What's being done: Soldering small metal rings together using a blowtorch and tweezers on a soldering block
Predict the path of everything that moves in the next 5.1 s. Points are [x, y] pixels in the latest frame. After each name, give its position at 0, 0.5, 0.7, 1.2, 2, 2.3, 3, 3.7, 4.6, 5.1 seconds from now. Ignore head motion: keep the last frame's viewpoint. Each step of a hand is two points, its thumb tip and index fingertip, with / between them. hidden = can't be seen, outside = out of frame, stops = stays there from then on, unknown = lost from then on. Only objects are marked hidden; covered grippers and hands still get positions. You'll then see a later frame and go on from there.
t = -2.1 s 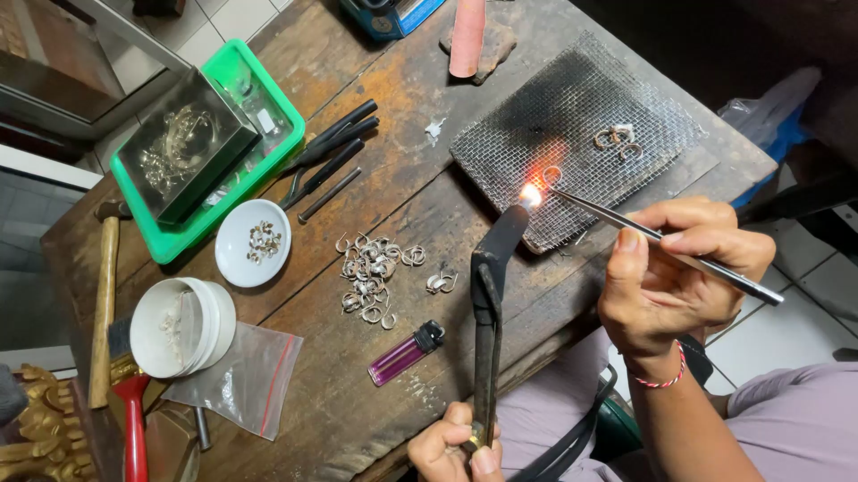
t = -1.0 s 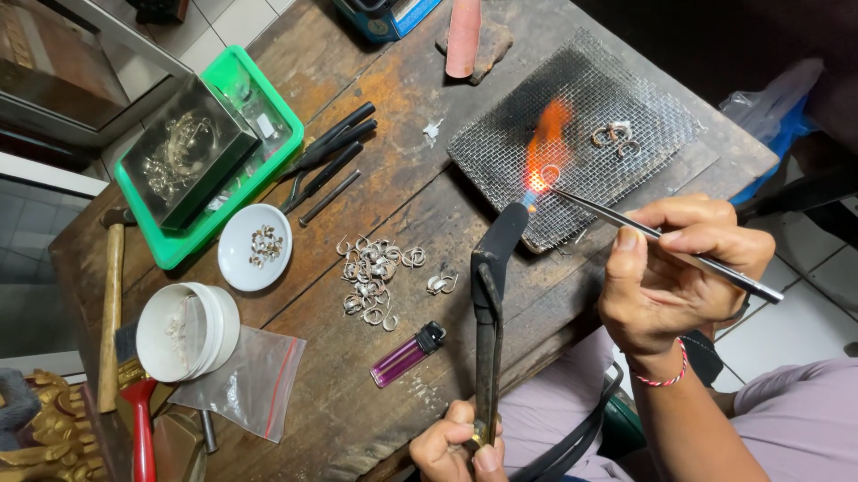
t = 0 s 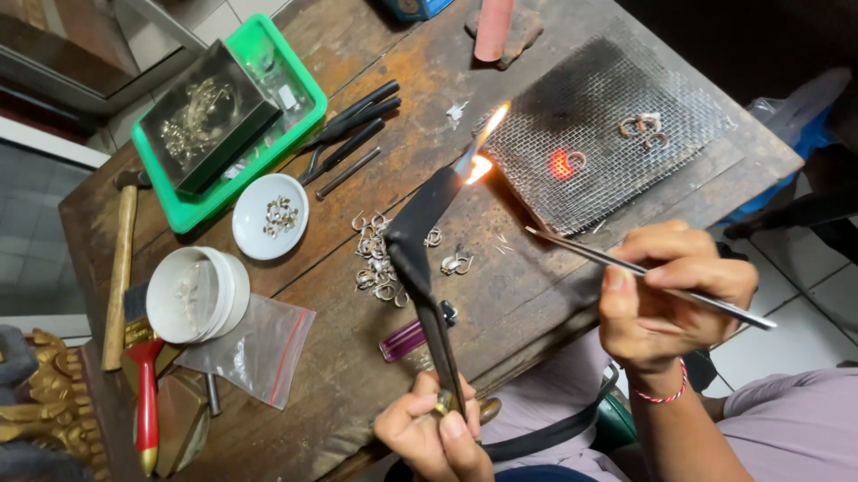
black blowtorch: [424, 297] [432, 292] [433, 294] [437, 294] [437, 295] [436, 296] [447, 294] [461, 294] [466, 294] [476, 292]
steel tweezers: [649, 276] [586, 285] [589, 283] [719, 242] [675, 215] [707, 225] [745, 235] [539, 304] [530, 304] [515, 296]
small silver ring: [575, 161] [575, 161] [575, 161] [575, 161] [574, 162] [595, 159] [632, 150] stops
left hand: [450, 415]/[431, 401] [453, 415]/[436, 402] [453, 412]/[436, 400] [455, 412]/[434, 396] [454, 414]/[436, 400] [454, 414]/[437, 402] [460, 419]/[442, 402] [463, 425]/[451, 405] [453, 427]/[444, 409] [451, 428]/[441, 403]
right hand: [617, 267]/[664, 279] [553, 279]/[584, 287] [559, 278]/[590, 286] [690, 222]/[734, 244] [652, 200]/[682, 216] [679, 206]/[722, 223] [716, 217]/[738, 243] [515, 305]/[524, 298] [511, 310]/[525, 304] [493, 300]/[499, 286]

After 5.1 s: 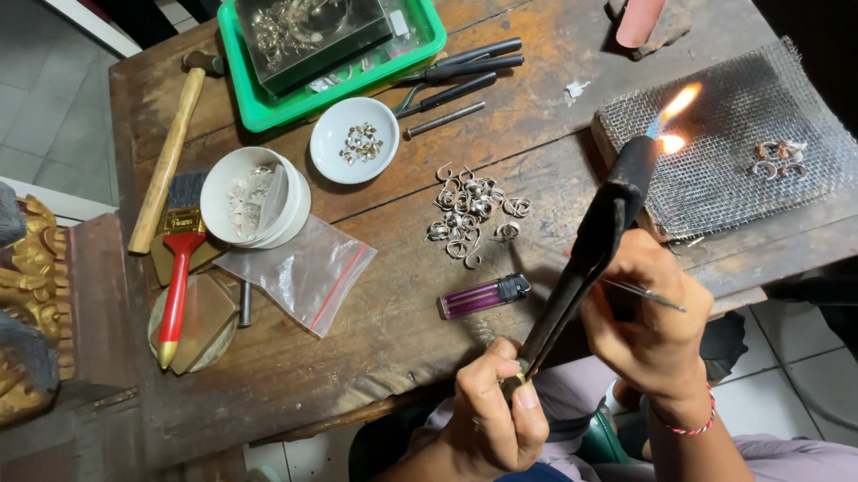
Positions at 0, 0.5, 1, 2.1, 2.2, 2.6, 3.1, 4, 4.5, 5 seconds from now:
black blowtorch: [579, 268] [585, 266] [580, 267] [557, 266] [548, 264] [557, 271] [550, 271] [572, 281] [588, 288] [536, 273]
steel tweezers: [617, 283] [604, 264] [593, 303] [801, 237] [817, 241] [850, 258] [847, 238] [856, 242] outside [852, 269]
small silver ring: [507, 232] [508, 231] [519, 231] [690, 162] [696, 167] [716, 167] [716, 167] [724, 170] [719, 174] [719, 174]
left hand: [521, 393]/[512, 367] [524, 392]/[514, 366] [524, 394]/[508, 361] [531, 394]/[516, 373] [529, 393]/[511, 368] [531, 402]/[511, 377] [526, 402]/[506, 378] [534, 404]/[517, 380] [545, 407]/[529, 386] [515, 398]/[486, 376]
right hand: [587, 282]/[604, 268] [584, 267]/[612, 255] [591, 316]/[589, 310] [777, 219]/[813, 244] [786, 223]/[830, 246] [812, 239]/outside [803, 217]/[857, 238] [811, 219]/[854, 242] [835, 234]/outside [822, 253]/outside

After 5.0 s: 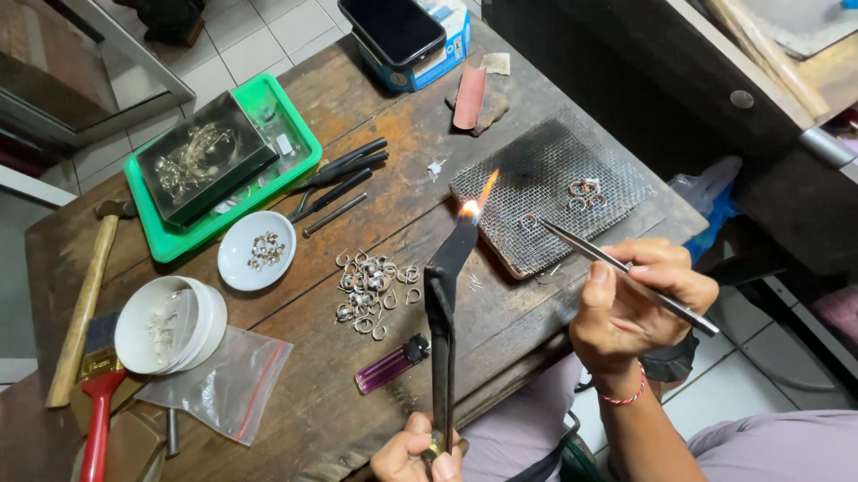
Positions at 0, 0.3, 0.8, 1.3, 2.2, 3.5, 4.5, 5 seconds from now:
black blowtorch: [441, 328] [466, 338] [469, 334] [463, 337] [492, 324] [504, 330] [500, 326] [500, 323]
steel tweezers: [627, 273] [619, 276] [611, 267] [614, 259] [650, 257] [654, 266] [667, 273] [669, 270]
left hand: [443, 454]/[419, 439] [450, 460]/[437, 446] [450, 458]/[438, 445] [448, 461]/[437, 449] [466, 461]/[458, 442] [478, 463]/[468, 446] stops
right hand: [606, 266]/[644, 279] [595, 266]/[632, 279] [589, 255]/[617, 263] [590, 245]/[618, 258] [635, 252]/[672, 258] [631, 255]/[672, 270] [655, 266]/[685, 275] [658, 268]/[688, 275]

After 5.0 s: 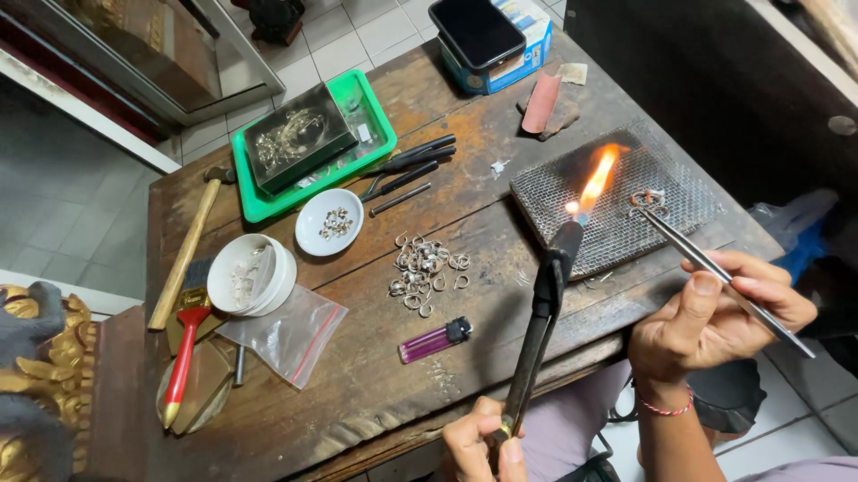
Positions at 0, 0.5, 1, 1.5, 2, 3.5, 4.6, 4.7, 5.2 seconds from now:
black blowtorch: [543, 313] [495, 316] [506, 308] [516, 322] [513, 321] [507, 316] [521, 327] [521, 326] [510, 325]
steel tweezers: [725, 280] [720, 276] [691, 274] [673, 271] stops
left hand: [507, 442]/[498, 425] [470, 414]/[498, 426] [493, 428]/[474, 412] [492, 435]/[476, 421] stops
right hand: [714, 276]/[746, 288] [709, 274]/[739, 284] [671, 263]/[713, 280] [655, 264]/[691, 276] [649, 262]/[688, 277] [656, 264]/[699, 277] stops

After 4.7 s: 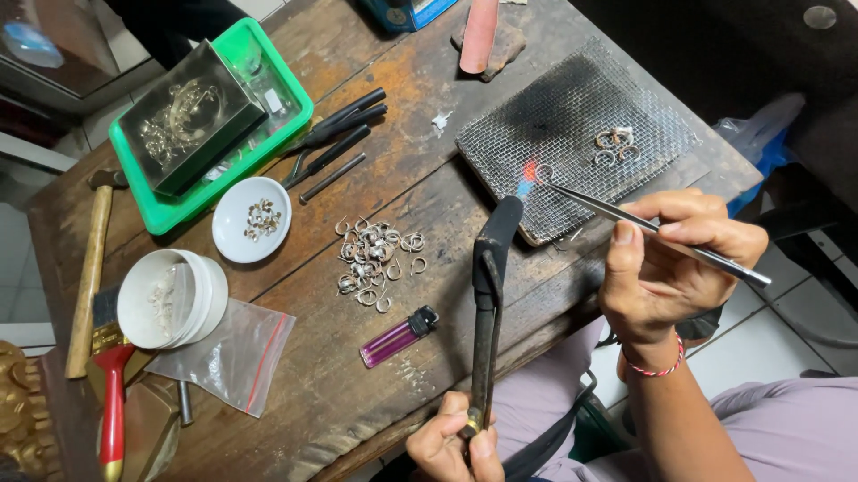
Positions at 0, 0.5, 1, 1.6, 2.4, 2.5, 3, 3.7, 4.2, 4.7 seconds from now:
black blowtorch: [488, 304] [476, 306] [489, 304] [492, 303] [489, 303] [485, 300] [486, 302] [471, 306] stops

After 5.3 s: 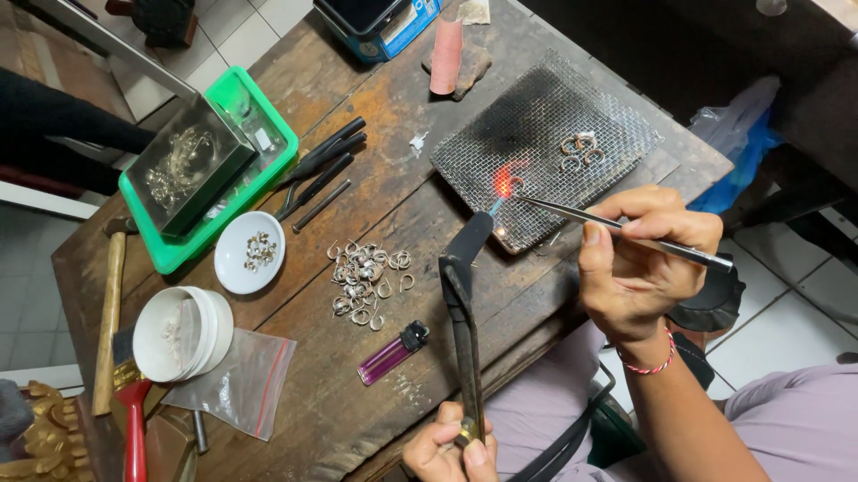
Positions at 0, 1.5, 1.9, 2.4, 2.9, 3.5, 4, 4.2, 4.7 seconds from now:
black blowtorch: [461, 320] [463, 314] [469, 314] [469, 313] [466, 316] [463, 319] [421, 318] [410, 315] [423, 314]
steel tweezers: [623, 230] [623, 229] [623, 229] [624, 229] [624, 230] [627, 230] [561, 310] [540, 309] [530, 311]
left hand: [473, 442]/[449, 428] [471, 438]/[449, 424] [473, 438]/[452, 424] [476, 436]/[452, 424] [478, 438]/[452, 426] [476, 441]/[449, 429] [447, 441]/[427, 427] [435, 446]/[415, 433] [424, 447]/[411, 427]
right hand: [597, 218]/[638, 231] [596, 219]/[637, 231] [596, 219]/[638, 230] [597, 221]/[640, 231] [598, 221]/[640, 231] [601, 220]/[645, 232] [534, 306]/[571, 313] [517, 305]/[549, 314] [509, 306]/[543, 312]

